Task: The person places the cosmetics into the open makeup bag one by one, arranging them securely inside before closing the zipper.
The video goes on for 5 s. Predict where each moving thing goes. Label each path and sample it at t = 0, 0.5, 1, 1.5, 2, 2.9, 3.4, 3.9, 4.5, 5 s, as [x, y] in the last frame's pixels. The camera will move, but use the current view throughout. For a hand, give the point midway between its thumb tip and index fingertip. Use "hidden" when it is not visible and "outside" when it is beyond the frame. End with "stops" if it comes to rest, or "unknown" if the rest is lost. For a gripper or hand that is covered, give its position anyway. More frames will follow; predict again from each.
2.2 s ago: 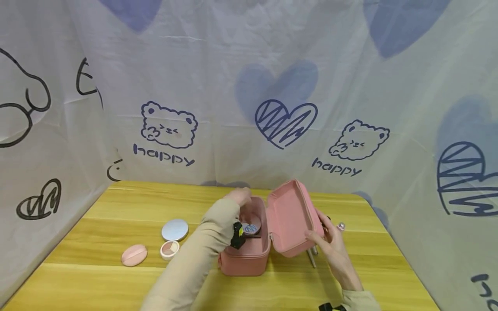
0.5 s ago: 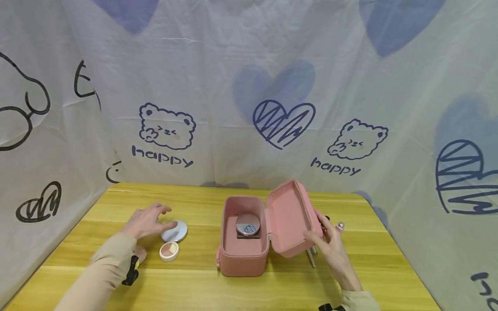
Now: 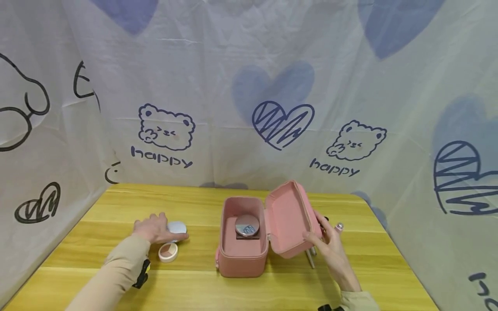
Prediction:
round silver compact: [175, 230] [175, 230] [176, 229] [175, 230] [171, 222] [174, 209] [182, 200] [192, 194] [217, 190] [232, 191]
left hand: [177, 227] [177, 230] [177, 231] [177, 231] [173, 225] [179, 209] [186, 200] [196, 194] [219, 191] [233, 192]

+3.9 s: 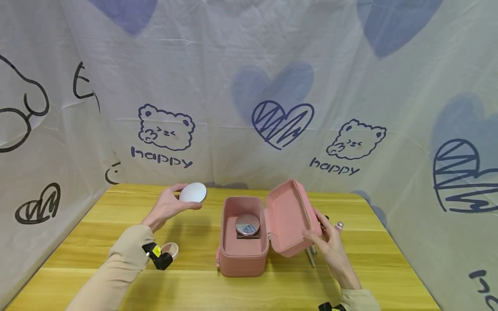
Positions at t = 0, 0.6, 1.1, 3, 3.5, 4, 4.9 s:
round silver compact: [193, 194] [217, 189] [233, 191] hidden hidden [253, 223] hidden
left hand: [197, 194] [220, 191] [233, 192] unknown

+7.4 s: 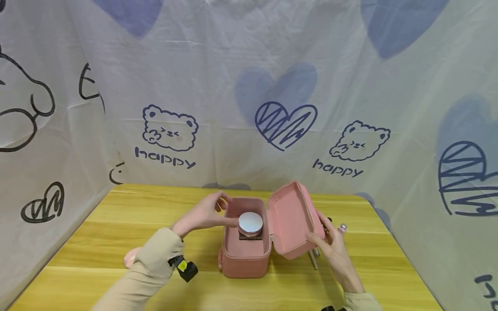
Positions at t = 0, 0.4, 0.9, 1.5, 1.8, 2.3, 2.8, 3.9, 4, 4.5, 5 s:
small round three-shade concealer palette: [172, 252] [172, 252] [172, 252] [172, 252] [172, 252] [172, 252] [172, 252] [178, 239] [178, 237] [179, 226] [184, 218]
left hand: [233, 210] [212, 213] [186, 235] [177, 249] [176, 251] [175, 253] [176, 250] [183, 237] [184, 235] [184, 224] [188, 217]

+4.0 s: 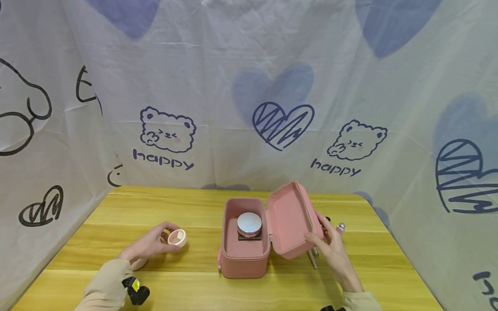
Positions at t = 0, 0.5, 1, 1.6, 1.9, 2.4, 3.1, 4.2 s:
small round three-shade concealer palette: [177, 238] [177, 228] [183, 220] [197, 212] [207, 210] [224, 205] [241, 211] [252, 236]
left hand: [182, 236] [182, 226] [186, 218] [201, 212] [210, 208] [225, 205] [241, 210] [247, 232]

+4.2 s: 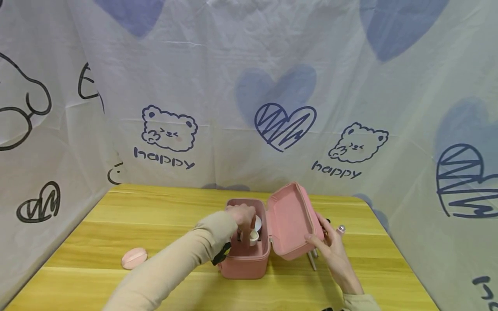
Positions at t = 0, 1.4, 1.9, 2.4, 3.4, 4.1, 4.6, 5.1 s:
small round three-shade concealer palette: [252, 237] [252, 249] stops
left hand: [248, 233] [245, 240] [247, 237] [249, 236] [253, 232] [233, 216] [188, 210] [158, 217]

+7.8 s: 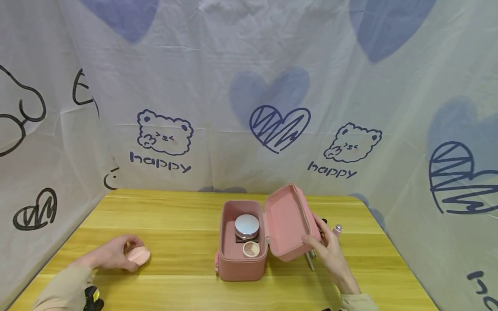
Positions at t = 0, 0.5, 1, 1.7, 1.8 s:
pink powder puff: [138, 256] [153, 245] [176, 229] [199, 215] [203, 212]
left hand: [145, 253] [160, 243] [181, 228] [203, 215] [206, 213]

